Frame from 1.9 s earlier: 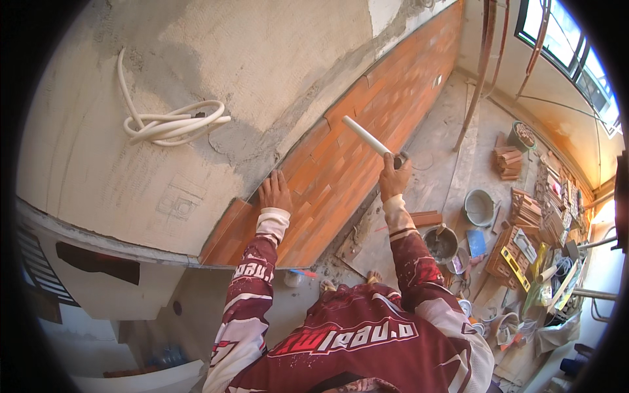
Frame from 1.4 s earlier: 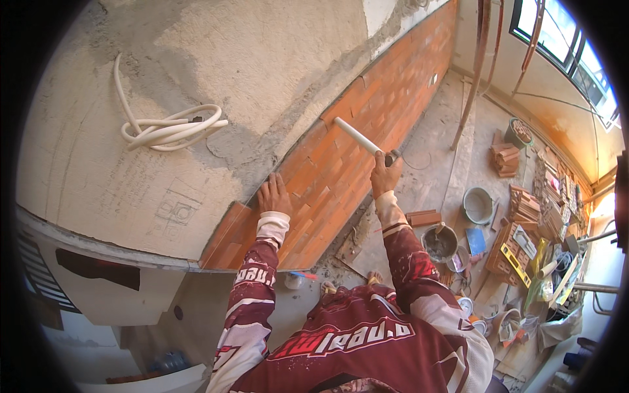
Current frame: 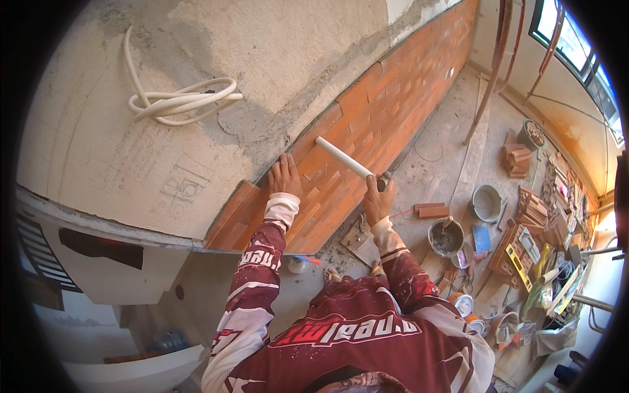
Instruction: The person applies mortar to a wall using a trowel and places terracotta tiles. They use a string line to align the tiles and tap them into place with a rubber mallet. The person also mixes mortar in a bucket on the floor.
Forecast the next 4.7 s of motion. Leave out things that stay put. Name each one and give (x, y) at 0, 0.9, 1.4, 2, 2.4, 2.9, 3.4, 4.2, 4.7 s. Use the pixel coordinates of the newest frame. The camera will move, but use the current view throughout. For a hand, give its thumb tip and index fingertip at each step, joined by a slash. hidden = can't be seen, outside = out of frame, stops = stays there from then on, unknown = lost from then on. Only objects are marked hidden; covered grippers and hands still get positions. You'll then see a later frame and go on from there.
hammer with white handle: (354, 164) (353, 182) (345, 180) (323, 198) (345, 212) (387, 243) (410, 277) (383, 277) (406, 315)
left hand: (294, 172)/(289, 155) (298, 183)/(290, 158) (297, 201)/(288, 180) (312, 254)/(303, 236) (327, 292)/(323, 294) (345, 327)/(370, 314) (240, 335)/(250, 337) (208, 392)/(218, 390) (265, 339)/(294, 342)
right hand: (373, 177)/(378, 178) (367, 194)/(374, 193) (361, 190)/(368, 190) (342, 208)/(349, 205) (362, 222)/(367, 222) (398, 252)/(405, 253) (399, 277)/(408, 277) (390, 286)/(398, 285) (413, 320)/(418, 325)

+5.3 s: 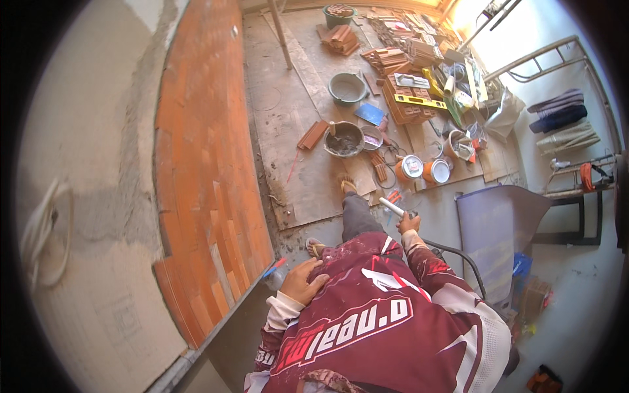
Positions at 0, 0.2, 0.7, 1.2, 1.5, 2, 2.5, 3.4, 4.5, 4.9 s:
hammer with white handle: (396, 209) (400, 197) (393, 164) (383, 168) (382, 171) (370, 146) stops
trowel with wooden handle: (334, 134) (334, 134) (334, 134) (334, 134) (334, 134) (336, 141) (350, 130) (342, 155) (331, 142) (343, 152)
left hand: (327, 277)/(319, 262) (331, 249)/(322, 237) (317, 252)/(308, 255) (317, 231)/(297, 226) (312, 222)/(297, 216) (317, 223)/(303, 221) (316, 219)/(304, 220) (325, 213)/(313, 216) stops
right hand: (404, 212)/(409, 216) (403, 203)/(410, 206) (392, 177)/(402, 182) (381, 181)/(381, 187) (379, 184)/(383, 189) (328, 135)/(331, 134) (352, 131)/(354, 131) (346, 153)/(348, 157) (340, 139)/(338, 140) (346, 154)/(348, 153)

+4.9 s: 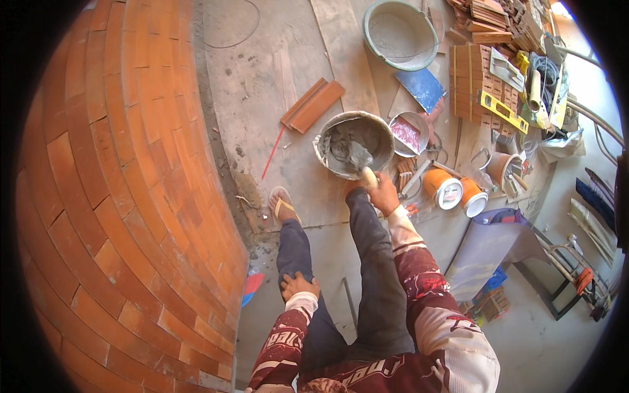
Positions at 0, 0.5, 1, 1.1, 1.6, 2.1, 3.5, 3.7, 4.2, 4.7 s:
trowel with wooden handle: (363, 164) (358, 131) (343, 136) (335, 151) (365, 160) (356, 155) (362, 158) (351, 148) (360, 153) (360, 153)
right hand: (369, 182)/(373, 172) (354, 150)/(359, 147) (345, 156)/(351, 153) (339, 171)/(344, 167) (376, 175)/(380, 169) (363, 175)/(366, 166) (365, 173)/(368, 165) (354, 169)/(358, 157) (333, 175)/(339, 171) (339, 182)/(345, 180)

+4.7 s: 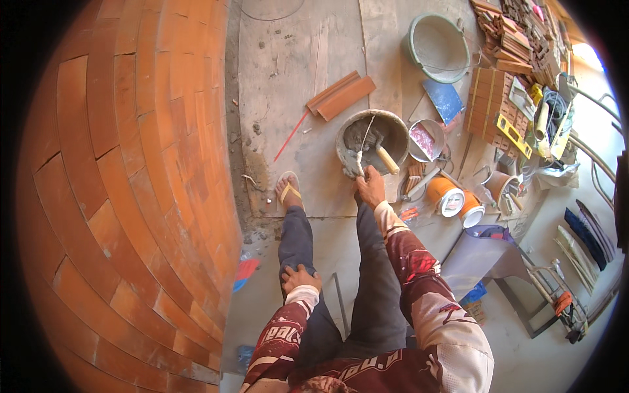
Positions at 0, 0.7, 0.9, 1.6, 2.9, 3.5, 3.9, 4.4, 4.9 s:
trowel with wooden handle: (379, 150) (379, 150) (379, 150) (376, 148) (400, 173) (405, 183) (415, 182) (428, 210) (391, 123)
left hand: (315, 276)/(299, 269) (304, 273)/(290, 264) (308, 276)/(295, 267) (320, 252)/(307, 239) (342, 160)/(339, 167) (349, 156)/(349, 164) (348, 151)/(348, 160) (348, 151)/(344, 159) (371, 166)/(367, 164)
right hand: (358, 175)/(363, 174) (353, 152)/(360, 151) (352, 159)/(359, 155) (374, 157)/(381, 152) (406, 201)/(410, 195) (415, 197)/(419, 204) (417, 206)/(424, 202) (431, 234)/(435, 225) (378, 160)/(377, 154)

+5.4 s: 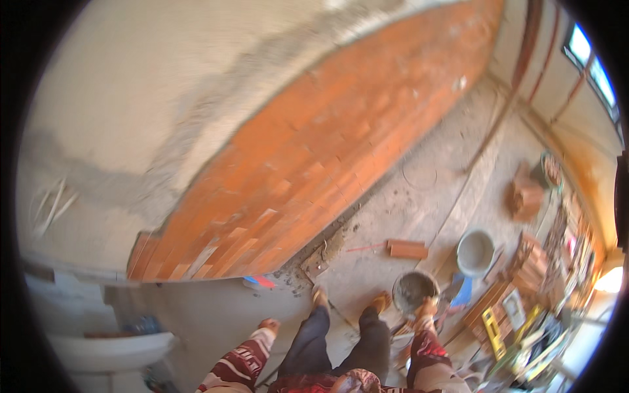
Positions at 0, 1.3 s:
trowel with wooden handle: (437, 303) (369, 323)
dark mortar bucket: (416, 292) (335, 313)
left hand: (278, 324)/(275, 323) (236, 361)/(239, 360)
right hand: (426, 297)/(427, 297) (345, 312)/(347, 316)

